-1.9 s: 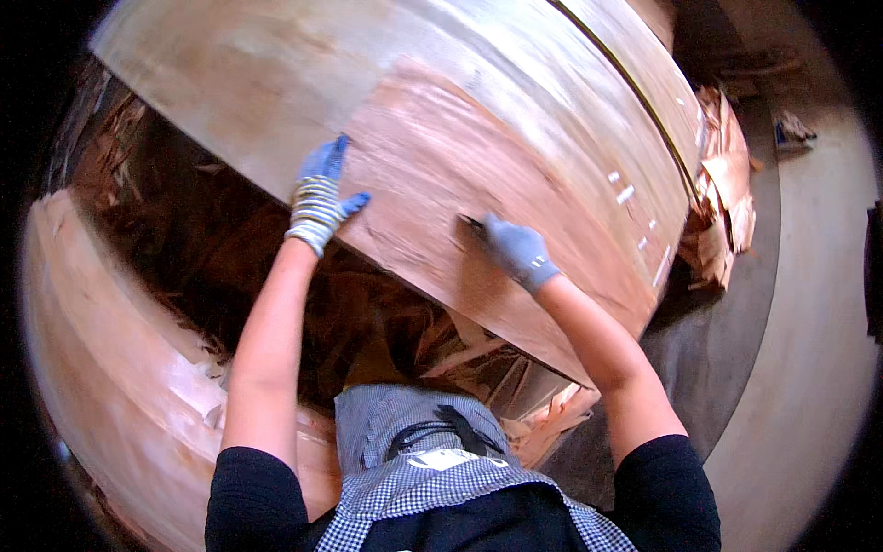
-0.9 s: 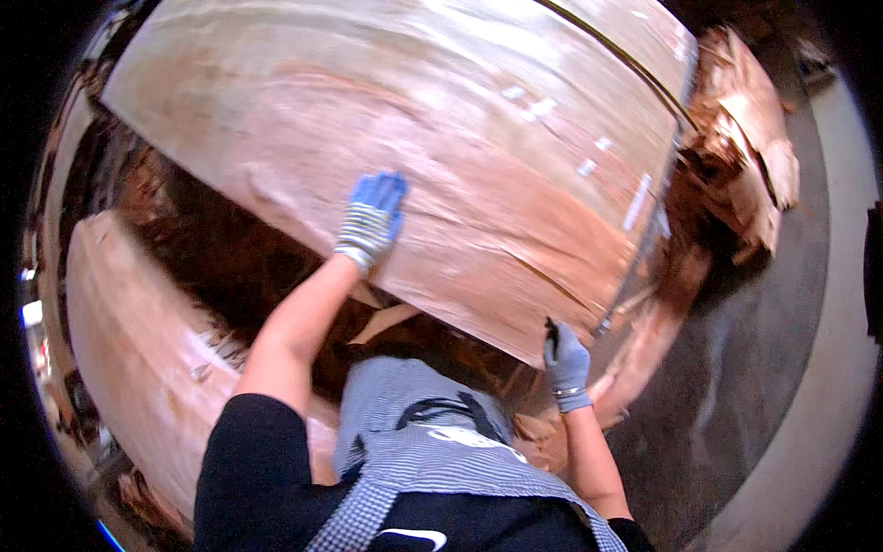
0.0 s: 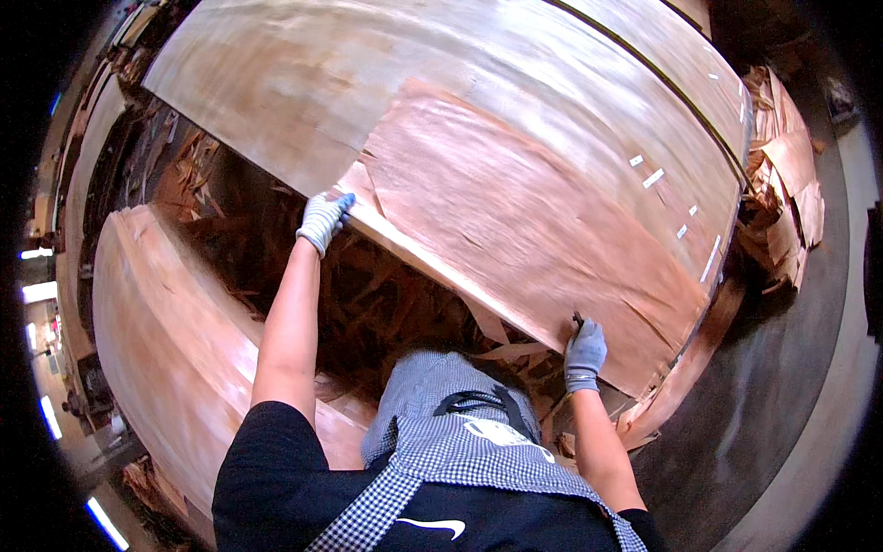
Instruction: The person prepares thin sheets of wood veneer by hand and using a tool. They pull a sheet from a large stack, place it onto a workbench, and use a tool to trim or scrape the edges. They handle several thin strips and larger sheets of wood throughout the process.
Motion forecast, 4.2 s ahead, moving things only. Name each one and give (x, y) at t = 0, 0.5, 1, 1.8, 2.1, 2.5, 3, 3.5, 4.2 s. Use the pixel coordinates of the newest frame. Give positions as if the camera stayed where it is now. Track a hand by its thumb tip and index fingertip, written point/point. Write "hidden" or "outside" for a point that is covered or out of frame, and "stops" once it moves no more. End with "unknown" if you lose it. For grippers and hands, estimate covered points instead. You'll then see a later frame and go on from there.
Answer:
large reddish veneer sheet: (524, 221) (534, 192) (583, 173) (578, 209) (579, 148) (627, 187) (620, 193) stops
long black knife: (578, 322) (573, 319) (568, 319) (612, 304) stops
left hand: (349, 186)/(344, 194) (449, 23)/(452, 22) (556, 116)/(563, 111) (585, 285)/(596, 266) (640, 215)/(633, 188) (693, 297)/(695, 287) (692, 280)/(692, 274) (687, 263)/(685, 259) (749, 265)/(742, 263)
right hand: (576, 327)/(584, 325) (577, 330)/(580, 323) (570, 332)/(574, 325) (644, 350)/(662, 339) (663, 445)/(672, 437) (690, 448)/(693, 444) (720, 394)/(721, 389) (743, 331)/(742, 326) (752, 258)/(745, 248)

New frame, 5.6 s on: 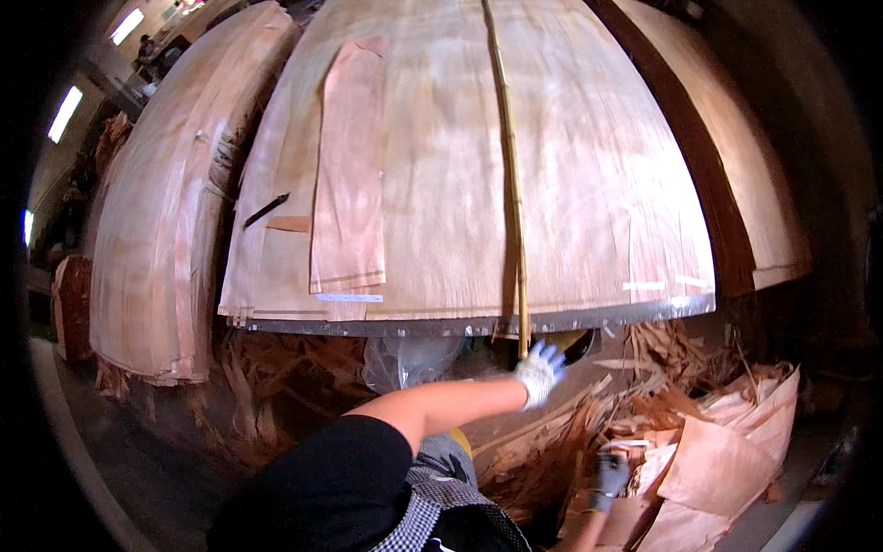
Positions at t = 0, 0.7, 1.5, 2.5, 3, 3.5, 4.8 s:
white tape strip: (628, 444) (405, 347) (290, 314) (326, 145) (317, 101) (317, 76) hidden
left hand: (545, 395)/(555, 369) (358, 350)/(359, 345) (280, 328)/(275, 312) (280, 160)/(282, 149) (293, 104)/(280, 87) (293, 96)/(297, 91) (276, 120)/(275, 111)
right hand: (604, 458)/(609, 456) (463, 301)/(462, 293) (289, 294)/(298, 291) (317, 122)/(323, 126) (298, 87)/(312, 89) (312, 79)/(318, 78) (282, 105)/(290, 104)

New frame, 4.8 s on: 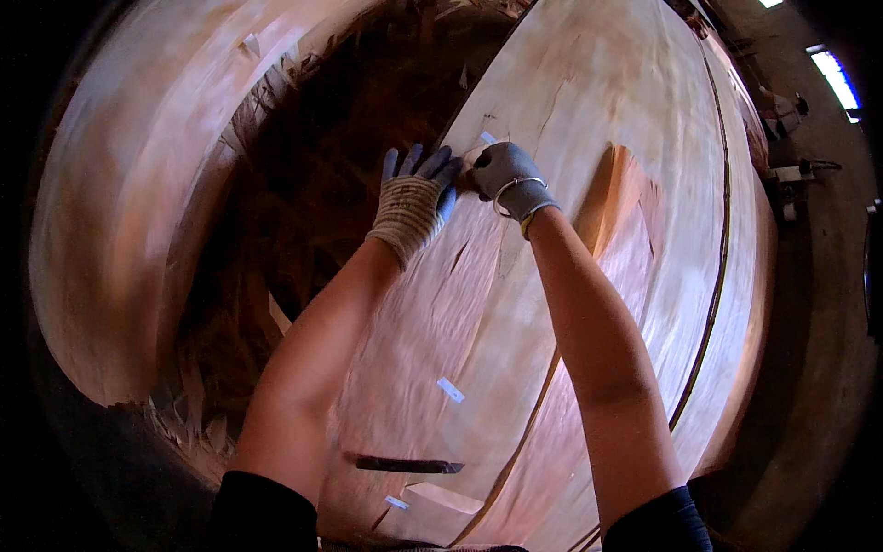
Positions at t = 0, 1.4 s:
long black knife: (407, 465) (479, 537)
left hand: (450, 190)/(455, 167) outside/(457, 545)
right hand: (474, 166)/(483, 168) outside/(466, 528)

